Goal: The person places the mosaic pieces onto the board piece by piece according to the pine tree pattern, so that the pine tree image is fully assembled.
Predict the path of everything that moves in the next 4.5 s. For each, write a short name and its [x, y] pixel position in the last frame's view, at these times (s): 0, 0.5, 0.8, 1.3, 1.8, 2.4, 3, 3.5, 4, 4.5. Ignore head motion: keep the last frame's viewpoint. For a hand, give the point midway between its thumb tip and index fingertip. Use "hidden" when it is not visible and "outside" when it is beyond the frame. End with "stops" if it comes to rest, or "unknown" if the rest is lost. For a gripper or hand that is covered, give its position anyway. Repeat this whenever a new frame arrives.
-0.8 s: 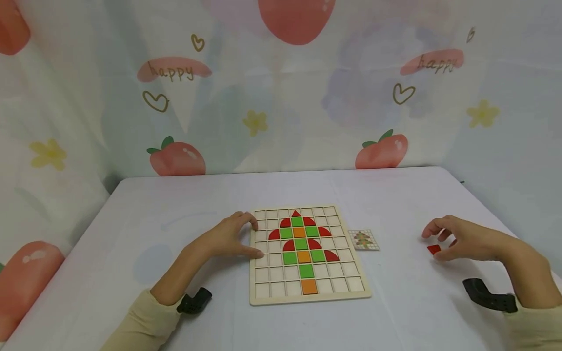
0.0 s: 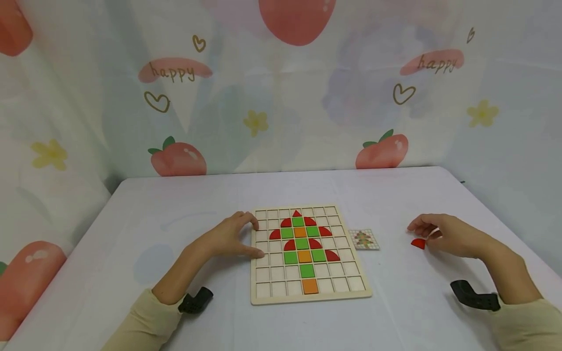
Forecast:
red quarter-circle mosaic piece: [419, 244] [418, 243] [415, 243] [401, 243] [384, 244] [357, 249] [328, 252] [303, 253] [283, 256] [277, 258]
right hand: [425, 238] [424, 245] [422, 247] [409, 245] [395, 245] [367, 251] [340, 255] [315, 256] [296, 258] [288, 261]

